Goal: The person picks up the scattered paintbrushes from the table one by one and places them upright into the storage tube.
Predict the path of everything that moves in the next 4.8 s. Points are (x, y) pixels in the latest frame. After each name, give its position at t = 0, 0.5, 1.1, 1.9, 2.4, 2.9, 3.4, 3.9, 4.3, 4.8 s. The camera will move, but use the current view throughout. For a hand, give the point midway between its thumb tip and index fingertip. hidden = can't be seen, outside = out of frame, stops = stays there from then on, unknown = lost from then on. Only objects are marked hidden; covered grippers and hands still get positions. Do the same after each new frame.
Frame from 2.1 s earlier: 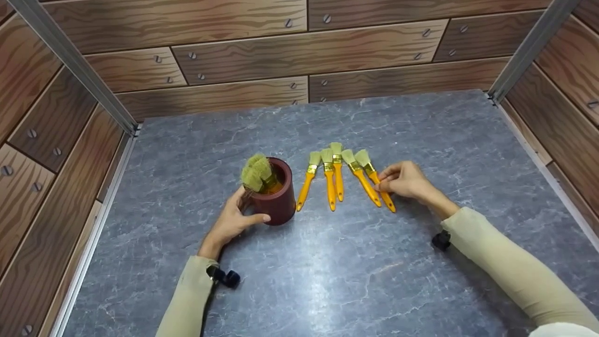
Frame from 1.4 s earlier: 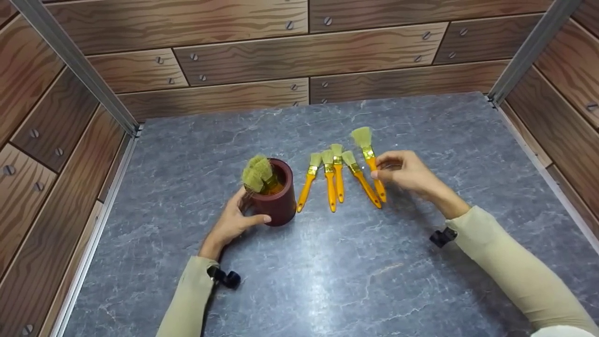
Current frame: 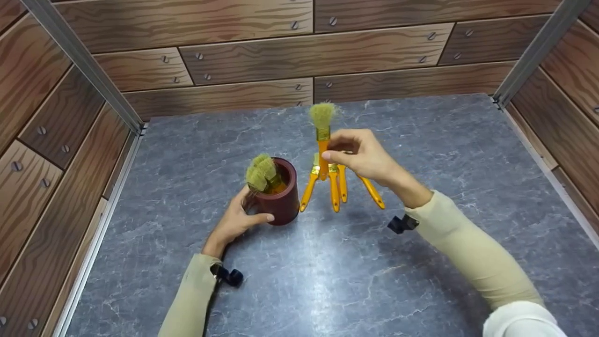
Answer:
orange-handled paintbrush: (323, 143) (301, 140) (284, 137) (276, 174) stops
right hand: (330, 159) (309, 157) (292, 153) (283, 157) (295, 156) (323, 160) (349, 171) (365, 180) (371, 184) (372, 187)

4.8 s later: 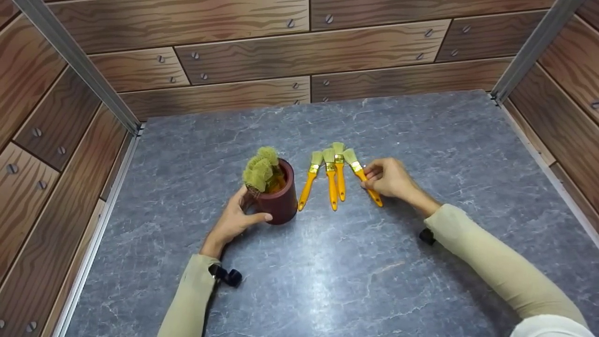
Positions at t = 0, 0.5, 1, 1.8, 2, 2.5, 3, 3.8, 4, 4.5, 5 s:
orange-handled paintbrush: (362, 177) (362, 177) (361, 174) (359, 159) (358, 155) (339, 141) (315, 133) (278, 143) (272, 146) (268, 153) (271, 175)
right hand: (370, 185) (371, 185) (369, 182) (367, 169) (365, 166) (346, 157) (323, 149) (288, 158) (283, 161) (278, 161) (289, 159)

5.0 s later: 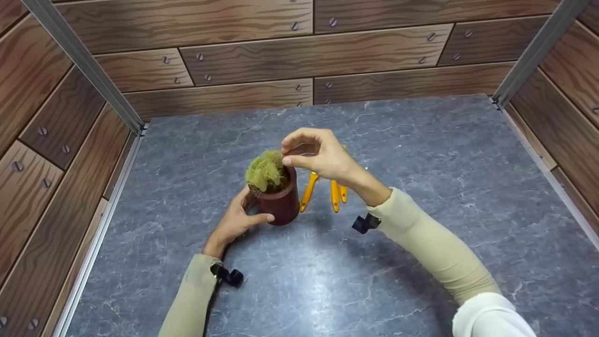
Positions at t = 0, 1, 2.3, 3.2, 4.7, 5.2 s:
orange-handled paintbrush: (343, 191) (343, 191) (343, 191) (343, 173) (347, 153) (342, 144)
right hand: (292, 160) (326, 161) (347, 177) (349, 180) (354, 167) (349, 160)

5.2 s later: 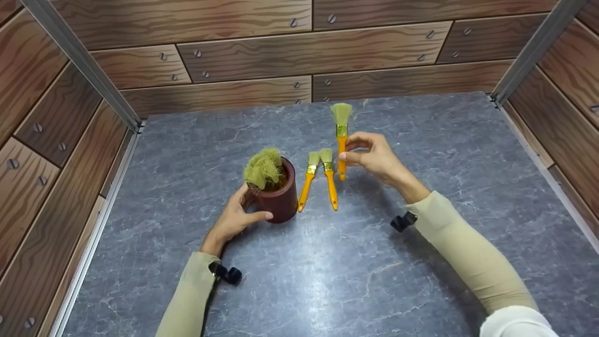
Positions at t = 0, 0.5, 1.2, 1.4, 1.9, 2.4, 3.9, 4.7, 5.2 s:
orange-handled paintbrush: (342, 141) (331, 140) (310, 143) (302, 145) (289, 150) (279, 153) (273, 179) hidden hidden
right hand: (348, 158) (338, 156) (317, 161) (309, 163) (298, 166) (288, 167) (317, 157) (330, 169) (337, 182)

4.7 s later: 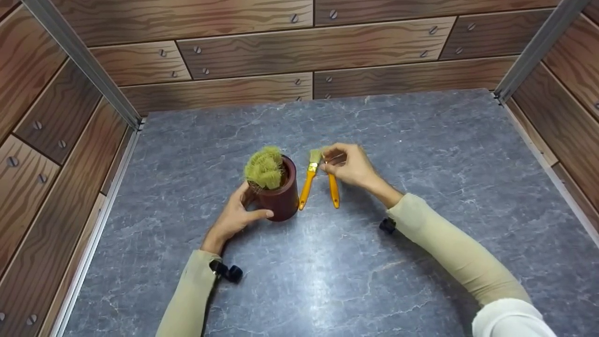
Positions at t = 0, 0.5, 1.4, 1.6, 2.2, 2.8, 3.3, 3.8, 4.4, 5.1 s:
orange-handled paintbrush: (332, 179) (332, 178) (331, 176) (332, 175) (332, 170) (329, 154) (320, 145) (309, 141) (294, 138) (281, 136)
right hand: (331, 167) (338, 180) (341, 183) (341, 184) (340, 180) (337, 167) (327, 162) (316, 159) (303, 156) (290, 153)

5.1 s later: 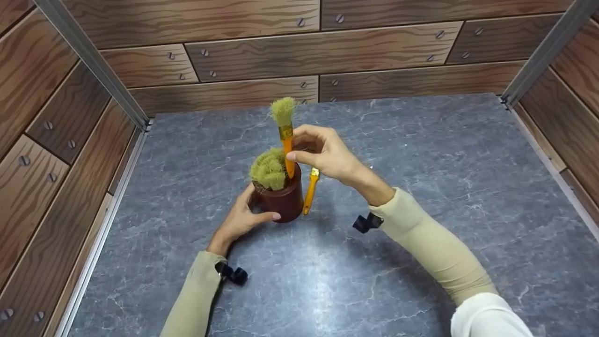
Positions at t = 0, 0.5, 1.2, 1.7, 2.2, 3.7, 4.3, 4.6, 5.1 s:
orange-handled paintbrush: (287, 139) (284, 140) (285, 172) hidden hidden hidden hidden hidden hidden
orange-handled paintbrush: (313, 183) (313, 183) (313, 183) (313, 183) (313, 183) (317, 182) (319, 174) (319, 167) (319, 158)
right hand: (295, 156) (291, 155) (301, 154) (313, 161) (318, 176) (325, 187) (328, 181) (327, 175) (326, 169)

